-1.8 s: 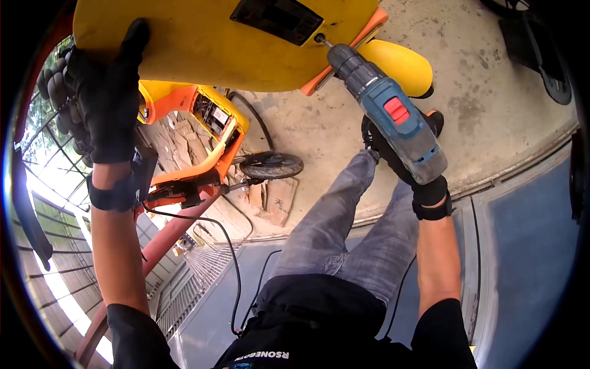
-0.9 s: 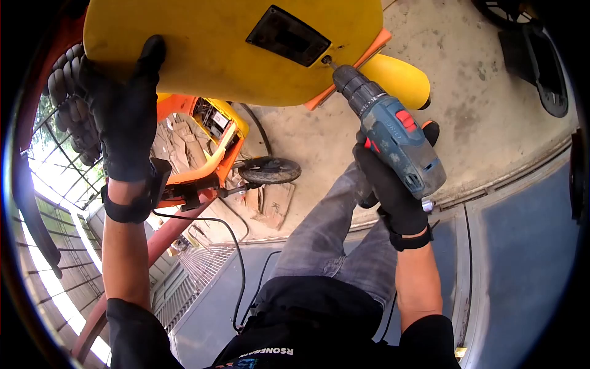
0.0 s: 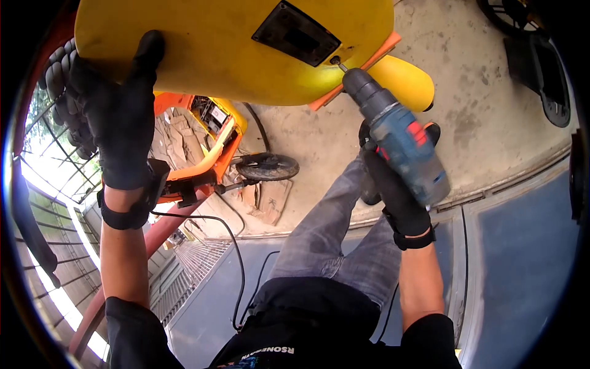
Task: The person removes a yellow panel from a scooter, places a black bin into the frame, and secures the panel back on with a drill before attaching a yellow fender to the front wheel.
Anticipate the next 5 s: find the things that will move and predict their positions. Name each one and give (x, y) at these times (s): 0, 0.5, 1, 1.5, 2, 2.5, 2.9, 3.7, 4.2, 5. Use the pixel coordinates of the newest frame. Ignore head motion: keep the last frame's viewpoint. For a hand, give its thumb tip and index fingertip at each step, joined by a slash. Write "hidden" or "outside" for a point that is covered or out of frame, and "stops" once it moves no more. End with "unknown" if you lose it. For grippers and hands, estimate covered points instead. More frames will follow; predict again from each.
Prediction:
blue cordless drill: (398, 137) (401, 134) (399, 139) (402, 135) (406, 138) (450, 333) outside outside outside outside
left hand: (152, 35)/(116, 28) (153, 36)/(117, 25) (149, 37)/(115, 26) (154, 33)/(119, 29) (159, 31)/(117, 26) (152, 353)/(49, 190) outside outside unknown
right hand: (384, 144)/(375, 134) (370, 151)/(374, 135) (369, 150)/(370, 136) (374, 150)/(376, 131) (382, 156)/(381, 135) (410, 357)/(411, 327) outside outside outside outside

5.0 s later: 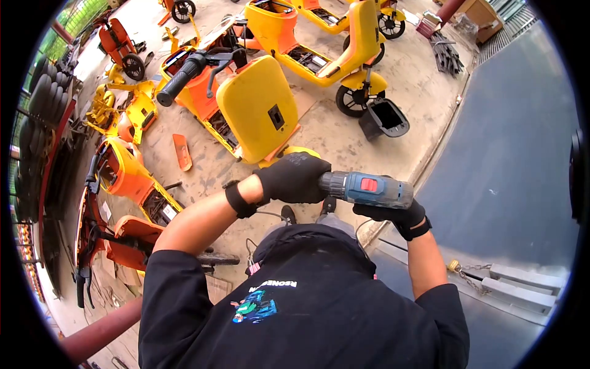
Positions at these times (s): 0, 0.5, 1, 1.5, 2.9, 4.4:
blue cordless drill: (369, 189) (370, 185) (341, 180) (340, 183) (336, 173) (334, 175)
left hand: (322, 190)/(325, 179) (320, 184)/(322, 175) (314, 204)/(308, 201) (313, 193)/(306, 192) (311, 193)/(307, 193) (310, 180)/(311, 166)
right hand: (359, 206)/(354, 192) (360, 210)/(354, 192) (324, 192)/(318, 175) (316, 193)/(314, 183) (313, 183)/(312, 180) (326, 197)/(323, 178)

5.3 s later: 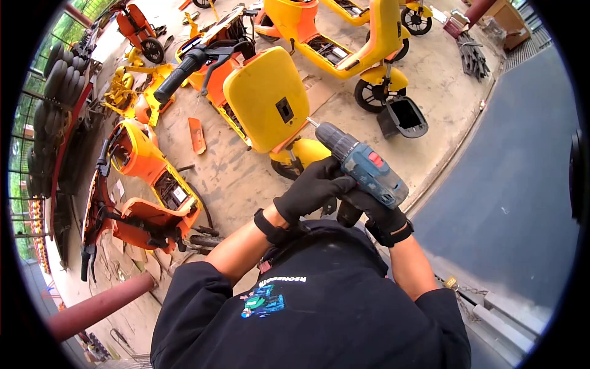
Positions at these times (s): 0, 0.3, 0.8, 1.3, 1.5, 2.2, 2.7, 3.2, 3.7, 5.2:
blue cordless drill: (364, 168) (367, 164) (327, 156) (322, 157) (320, 158) (323, 144) stops
left hand: (351, 179)/(356, 169) (320, 155)/(316, 145) (259, 73)/(245, 69) (258, 71)/(244, 72) (272, 74)/(257, 75) (270, 73)/(258, 76) (265, 74)/(255, 75) (256, 72)/(248, 70) (261, 74)/(254, 73) (259, 76)/(253, 71)
right hand: (345, 191)/(344, 181) (355, 180)/(351, 171) (334, 156)/(318, 159) (337, 157)/(316, 154) (337, 157)/(316, 154) (320, 149)/(316, 145) (314, 151)/(310, 148) stops

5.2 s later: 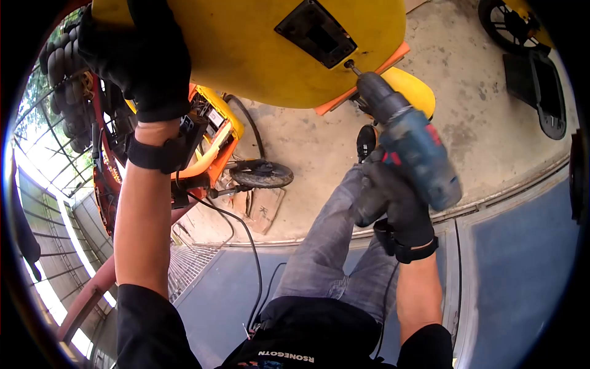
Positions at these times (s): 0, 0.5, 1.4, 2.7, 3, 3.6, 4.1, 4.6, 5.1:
blue cordless drill: (407, 144) (406, 146) (395, 154) (402, 151) (399, 151) (401, 152) (397, 156) (395, 155) (404, 150)
right hand: (375, 165)/(379, 146) (392, 160)/(384, 146) (365, 164)/(370, 141) (382, 162)/(375, 141) (378, 161)/(375, 139) (389, 158)/(376, 138) (396, 150)/(378, 134) (375, 159)/(368, 144) (377, 163)/(380, 135)

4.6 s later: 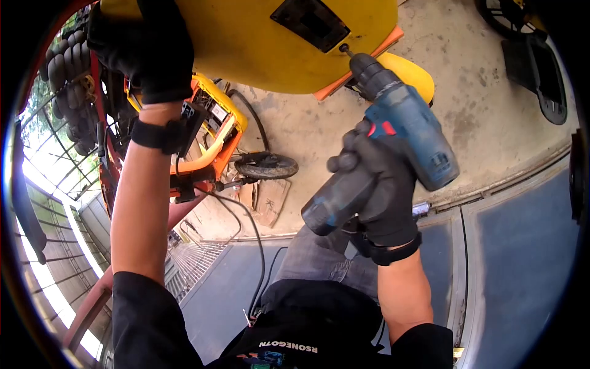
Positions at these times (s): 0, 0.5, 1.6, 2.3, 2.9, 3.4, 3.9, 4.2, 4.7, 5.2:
blue cordless drill: (392, 131) (401, 127) (402, 124) (403, 125) (403, 126) (404, 124) (397, 125) (407, 121) (408, 121) (401, 127)
right hand: (372, 135)/(365, 122) (376, 140)/(378, 115) (382, 139)/(382, 122) (392, 133)/(378, 118) (383, 137)/(379, 122) (379, 139)/(376, 124) (403, 129)/(402, 105) (381, 142)/(380, 113) (391, 138)/(383, 121) (385, 140)/(378, 122)

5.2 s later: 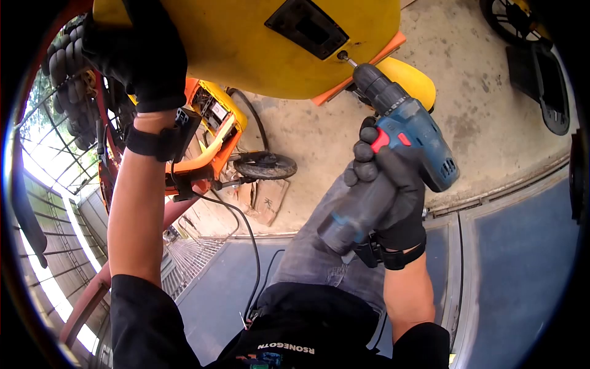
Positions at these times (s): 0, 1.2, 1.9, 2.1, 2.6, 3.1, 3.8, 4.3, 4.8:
blue cordless drill: (396, 138) (398, 140) (392, 134) (409, 125) (406, 130) (407, 134) stops
right hand: (379, 152)/(373, 132) (373, 151)/(373, 133) (405, 138)/(407, 109) (394, 146)/(395, 118) (372, 156)/(375, 132) (387, 149)/(374, 131) (381, 151)/(372, 135) (373, 159)/(376, 132) (376, 158)/(381, 131)

